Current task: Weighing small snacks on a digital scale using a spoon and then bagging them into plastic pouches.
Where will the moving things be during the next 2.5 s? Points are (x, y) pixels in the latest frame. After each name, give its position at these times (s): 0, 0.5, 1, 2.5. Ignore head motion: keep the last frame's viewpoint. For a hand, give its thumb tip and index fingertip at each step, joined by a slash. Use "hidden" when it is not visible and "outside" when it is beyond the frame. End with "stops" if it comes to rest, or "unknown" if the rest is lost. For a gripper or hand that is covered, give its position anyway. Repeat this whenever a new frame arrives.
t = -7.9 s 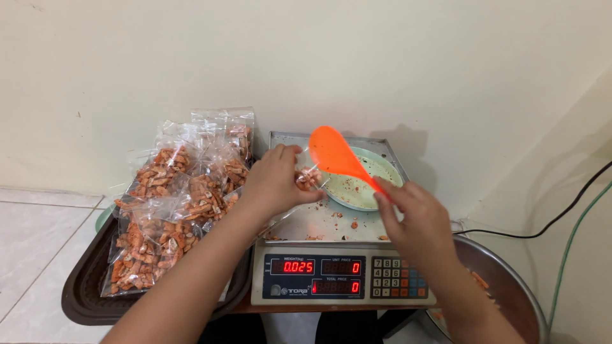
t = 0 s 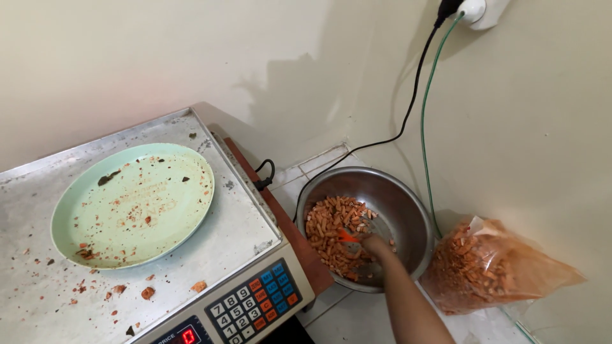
orange plastic spoon: (350, 237) (365, 211) (363, 172) (192, 163)
right hand: (360, 239)/(360, 239) (387, 223)/(386, 224) (400, 191)/(397, 191) (264, 207)/(257, 183)

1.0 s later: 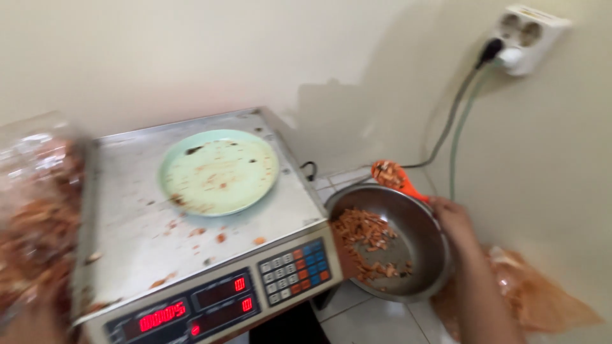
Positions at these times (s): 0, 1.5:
orange plastic spoon: (400, 183) (296, 135)
left hand: (95, 312)/(65, 267) (90, 312)/(57, 288)
right hand: (432, 202)/(429, 204) (341, 174)/(339, 156)

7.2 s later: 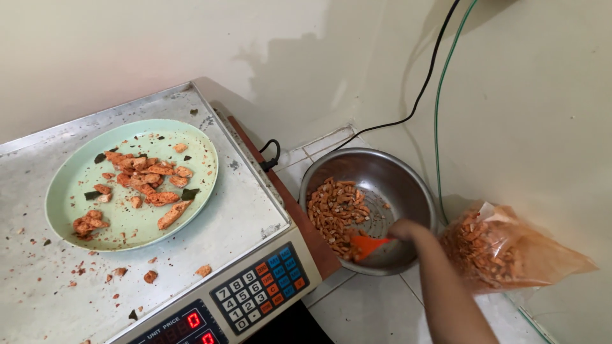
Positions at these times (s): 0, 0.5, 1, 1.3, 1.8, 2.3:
orange plastic spoon: (368, 246) (353, 224) (365, 171) (282, 134) (133, 178) (127, 180)
right hand: (392, 237)/(396, 235) (374, 227)/(377, 226) (410, 186)/(403, 185) (356, 149)/(348, 154) (214, 210)/(220, 188) (211, 213)/(215, 190)

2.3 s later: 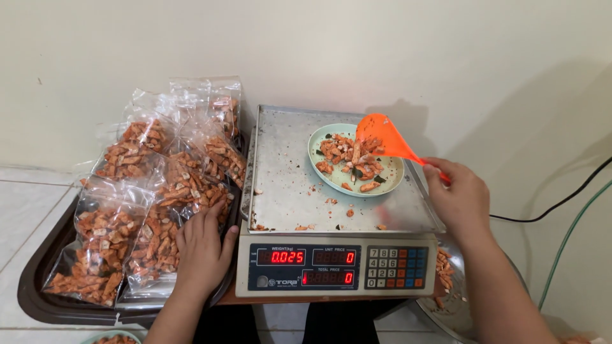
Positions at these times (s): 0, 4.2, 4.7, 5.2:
orange plastic spoon: (388, 141) hidden hidden (446, 301)
empty clear plastic pouch: hidden (227, 256) (234, 256) (239, 262)
left hand: (235, 229)/(218, 202) (231, 302)/(233, 216) (251, 293)/(232, 216) (241, 279)/(261, 232)

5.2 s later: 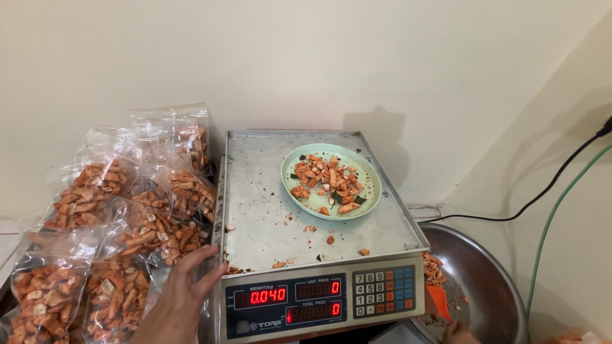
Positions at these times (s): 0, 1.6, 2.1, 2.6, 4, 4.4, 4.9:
orange plastic spoon: (439, 301) hidden hidden hidden (320, 162) (313, 159) (304, 167)
empty clear plastic pouch: (208, 301) (178, 278) (179, 276) (192, 279) (310, 252) (324, 261) (320, 272)
left hand: (214, 318)/(228, 267) (228, 305)/(152, 221) (217, 288)/(151, 245) (230, 300)/(176, 231) (335, 279)/(339, 224) (330, 252)/(328, 242) (322, 284)/(317, 286)

